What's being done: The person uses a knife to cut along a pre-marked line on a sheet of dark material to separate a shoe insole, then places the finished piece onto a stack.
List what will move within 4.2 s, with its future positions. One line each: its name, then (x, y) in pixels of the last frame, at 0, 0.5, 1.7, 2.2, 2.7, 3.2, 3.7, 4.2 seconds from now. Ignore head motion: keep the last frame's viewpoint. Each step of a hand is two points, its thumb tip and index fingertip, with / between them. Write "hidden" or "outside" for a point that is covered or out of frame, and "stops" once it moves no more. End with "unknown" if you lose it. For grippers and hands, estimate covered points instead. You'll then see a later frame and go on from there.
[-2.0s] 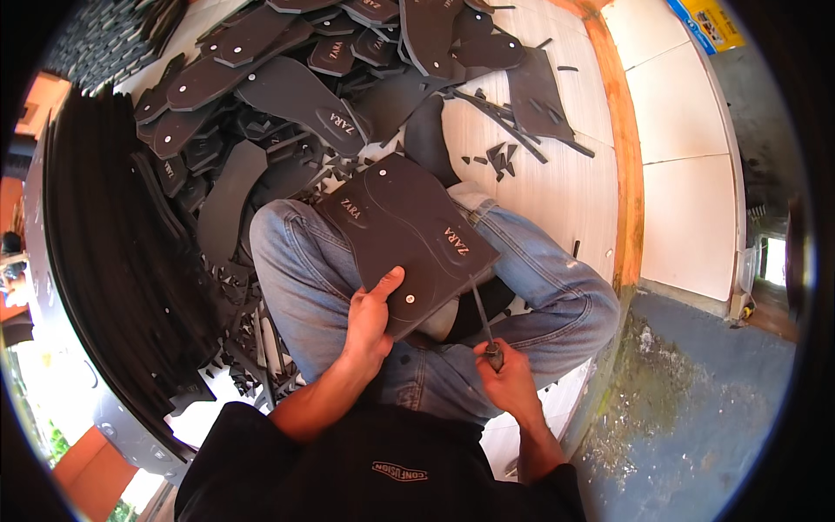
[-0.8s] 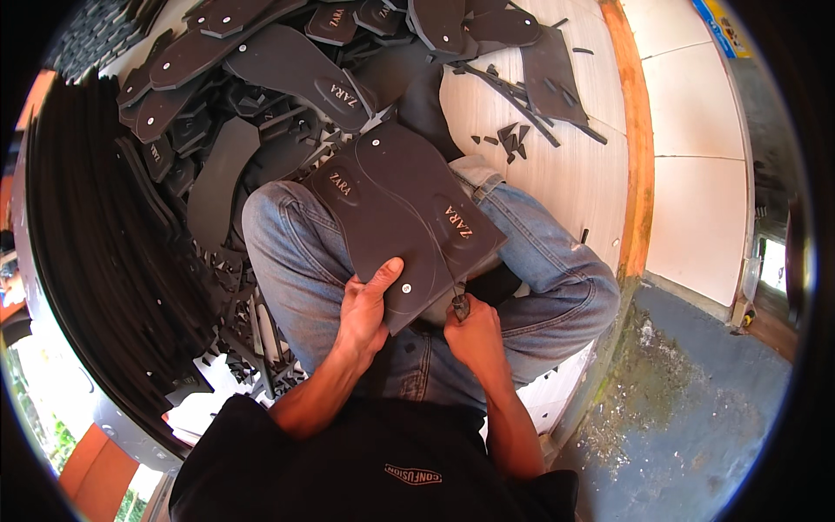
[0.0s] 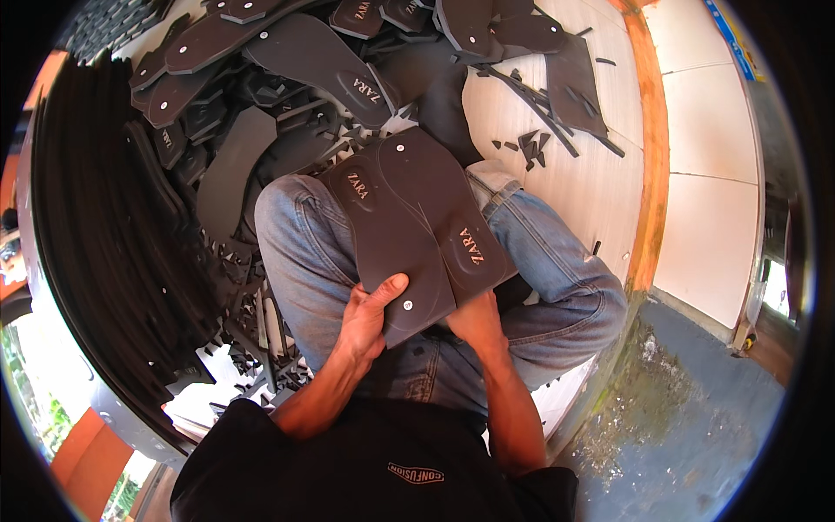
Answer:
dark ZARA insole: (390, 249) (390, 247) (390, 248) (374, 312) (386, 268) (394, 374) (408, 376) (429, 220)
dark ZARA insole: (449, 211) (433, 217) (411, 223) (443, 268) stops
knife with worn gray handle: (449, 278) hidden hidden (416, 131) (539, 302) (482, 331) (478, 282) (600, 255)
left hand: (405, 276)/(410, 268) (400, 278)/(407, 270) (403, 283)/(410, 273) (355, 372)/(367, 345) (277, 219)/(298, 201) (413, 291)/(414, 291) (444, 313)/(444, 300) (489, 293)/(498, 280)
right hand: (437, 291)/(445, 265) (441, 260)/(442, 239) (409, 207)/(411, 199) (405, 165)/(376, 191) (478, 332)/(497, 329) (471, 337)/(487, 352) (464, 290)/(478, 291) (528, 266)/(526, 280)

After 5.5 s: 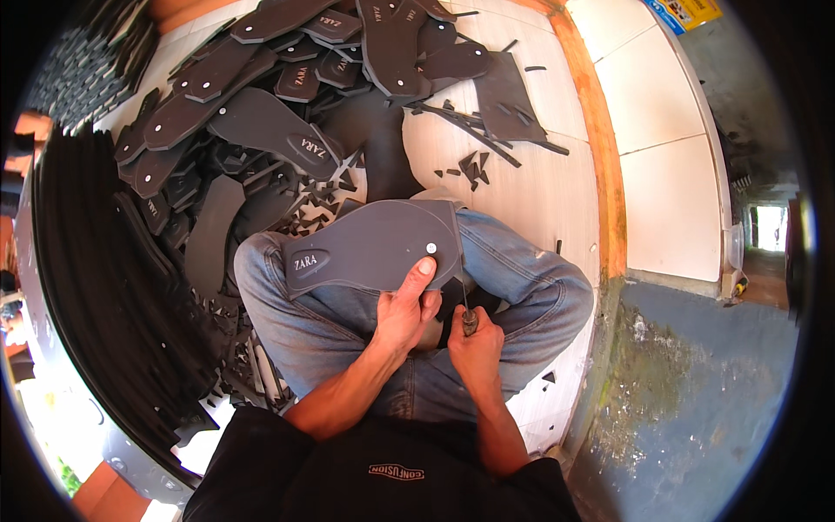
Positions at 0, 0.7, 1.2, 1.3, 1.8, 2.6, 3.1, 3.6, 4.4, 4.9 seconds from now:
dark ZARA insole: (374, 248) (387, 287) (373, 304) (369, 305) (360, 367) (392, 380) (369, 282) (360, 305) (307, 24) (307, 24)
dark ZARA insole: (392, 252) (392, 252) (392, 252) (392, 252) (392, 252) (392, 252) (392, 252) (392, 252) (400, 250) (371, 356)
knife with worn gray handle: (467, 307) (491, 332) (470, 303) (489, 256) (445, 339) (444, 248) (491, 324) (451, 345) (462, 297) (468, 329)
left hand: (427, 254)/(432, 269) (434, 314)/(438, 323) (426, 347)/(424, 337) (420, 351)/(421, 336) (336, 282)/(344, 284) (392, 286)/(404, 305) (418, 307)/(423, 310) (407, 343)/(404, 336) (357, 239)/(339, 210) (371, 278)/(367, 263)
right hand: (458, 311)/(466, 328) (484, 341)/(493, 359) (461, 302)/(472, 314) (460, 294)/(464, 311) (427, 344)/(445, 353) (426, 295)/(431, 308) (470, 335)/(484, 355) (456, 355)/(465, 361) (446, 306)/(457, 317) (450, 335)/(464, 349)

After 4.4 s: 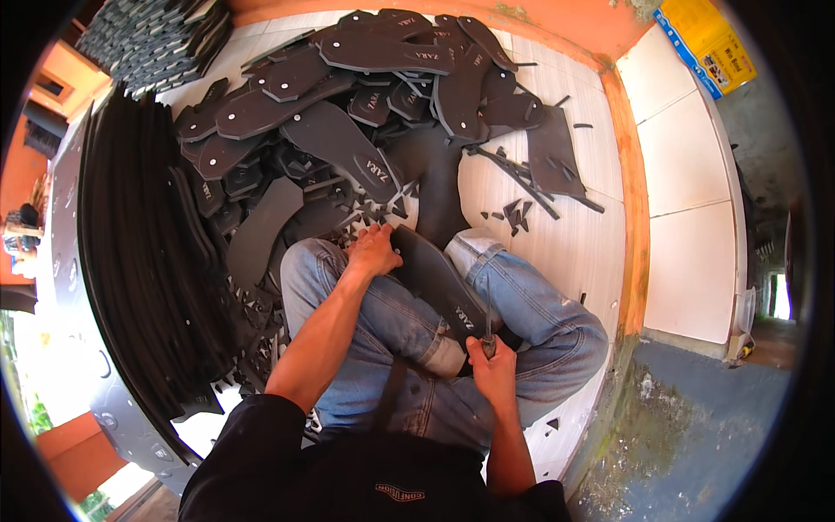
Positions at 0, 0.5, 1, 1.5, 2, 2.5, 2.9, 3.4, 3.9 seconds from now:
dark ZARA insole: (437, 281) (404, 368) (411, 390) (420, 394) (427, 389) (436, 276) (430, 298) (408, 310) (391, 346)
knife with worn gray handle: (488, 333) (490, 362) (476, 376) (474, 348) (515, 332) (562, 311) (512, 360) (493, 336) (483, 374)
left hand: (399, 264)/(386, 233) (419, 298)/(415, 285) (430, 325)/(430, 330) (437, 330)/(413, 336) (458, 333)/(451, 338) (481, 326)/(480, 321) (457, 322)/(461, 333) (435, 349)/(434, 354) (347, 259)/(353, 263)
right hand: (472, 339)/(480, 351) (473, 365)/(483, 381) (470, 383)/(483, 392) (467, 354)/(476, 354) (459, 325)/(471, 322) (506, 323)/(509, 339) (501, 365)/(513, 388) (487, 329)/(495, 342) (453, 403)/(459, 411)

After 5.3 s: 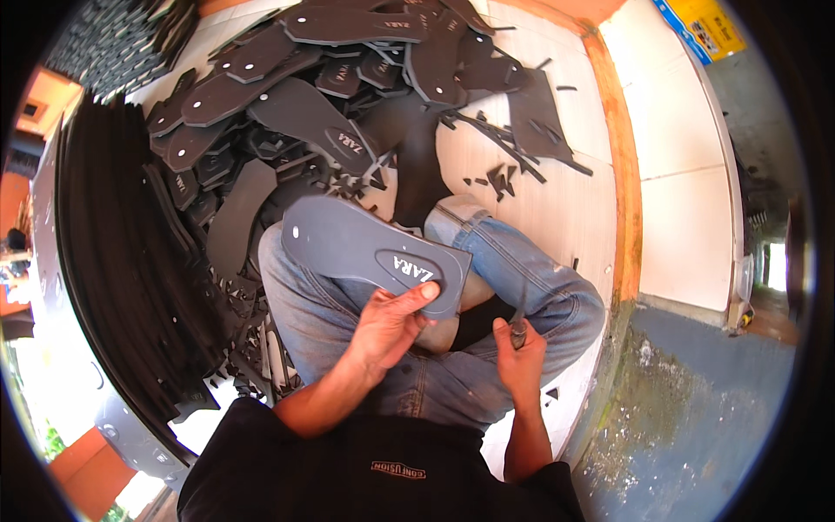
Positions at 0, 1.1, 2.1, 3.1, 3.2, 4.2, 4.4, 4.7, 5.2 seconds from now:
dark ZARA insole: (373, 253) (392, 273) (394, 18) stops
knife with worn gray handle: (518, 326) (487, 283) (504, 245) (455, 285) (455, 290) (640, 242) (633, 245) (550, 241) (442, 309)
large dark sheet with ZARA insole outlines: (55, 294) (55, 294) (55, 294) (171, 257) (181, 250) (401, 187) stops
knife with black handle and shiny blade: hidden hidden hidden hidden hidden hidden (269, 371) (268, 360) (303, 309)
left hand: (429, 284)/(430, 272) (431, 326)/(438, 330) (82, 430)/(88, 429) (166, 351)/(165, 334) (191, 346)/(186, 327) (311, 328)/(314, 313) (280, 398)/(269, 388) (280, 400)/(269, 391) (298, 364)/(305, 367)
right hand: (499, 321)/(508, 345) (454, 324)/(456, 324) (480, 269)/(480, 274) (425, 311)/(398, 291) (423, 319)/(395, 291) (629, 229)/(622, 234) (617, 233)/(612, 237) (543, 257)/(538, 250) (445, 333)/(436, 330)

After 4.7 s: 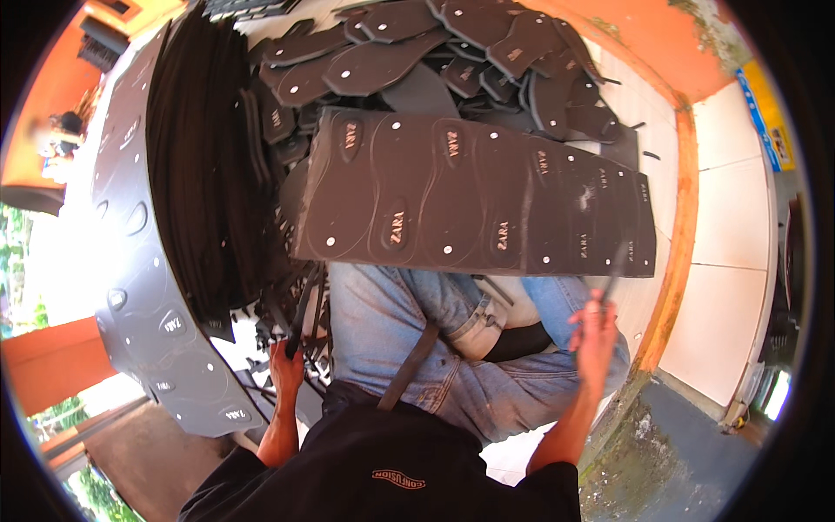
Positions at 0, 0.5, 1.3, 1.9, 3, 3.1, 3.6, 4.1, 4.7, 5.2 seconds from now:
knife with worn gray handle: (607, 290) (501, 317) (465, 326) (493, 286) (474, 284) (501, 285) (542, 291) (548, 327) (555, 335) (533, 338)
large dark sheet with ZARA insole outlines: (480, 196) (480, 196) (480, 196) (480, 196) (480, 196) (480, 196) (480, 196) (490, 196) (515, 216) (530, 210)
knife with black handle and shiny blade: (301, 313) (373, 273) (476, 294) (425, 251) (400, 294) (410, 247) (291, 213) (299, 256) stops
left hand: (297, 355)/(289, 343) (346, 324)/(349, 330) (412, 312)/(417, 321) (398, 299)/(398, 291) (404, 299)/(396, 275) (396, 297)/(390, 279) (299, 263)/(293, 254) (293, 215)/(304, 215) (381, 277)/(394, 272) (435, 273)/(445, 282)
right hand: (596, 302)/(592, 295) (496, 339)/(488, 335) (492, 324)/(491, 329) (487, 312)/(486, 319) (494, 299)/(481, 311) (497, 303)/(486, 314) (541, 303)/(524, 313) (544, 323)/(540, 312) (532, 349)/(534, 338) (499, 354)/(502, 342)

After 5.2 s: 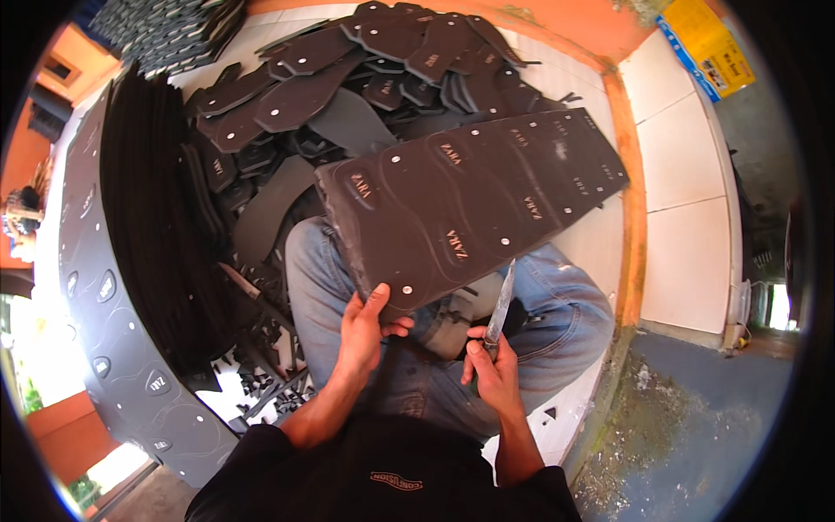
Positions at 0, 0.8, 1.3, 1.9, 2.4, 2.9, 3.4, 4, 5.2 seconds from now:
knife with worn gray handle: (497, 320) (500, 326) (474, 314) (467, 338) (462, 326) (451, 308) hidden hidden (498, 178)
large dark sheet with ZARA insole outlines: (470, 202) (421, 211) (422, 213) (423, 238) (424, 240) (426, 241) (424, 239) (422, 237) (366, 266)
left hand: (384, 283)/(398, 289) (241, 295)/(249, 292) (428, 248)/(432, 263) (426, 269)/(431, 284) (427, 274)/(430, 285) (429, 275)/(432, 286) (428, 274)/(431, 292) (421, 273)/(423, 297) (373, 378)/(383, 364)
right hand: (468, 344)/(468, 332) (472, 340)/(472, 336) (456, 340)/(461, 338) (460, 354)/(461, 348) (455, 337)/(455, 341) (442, 309)/(445, 307) (438, 266)/(439, 267) (452, 219)/(450, 222) (497, 178)/(459, 200)

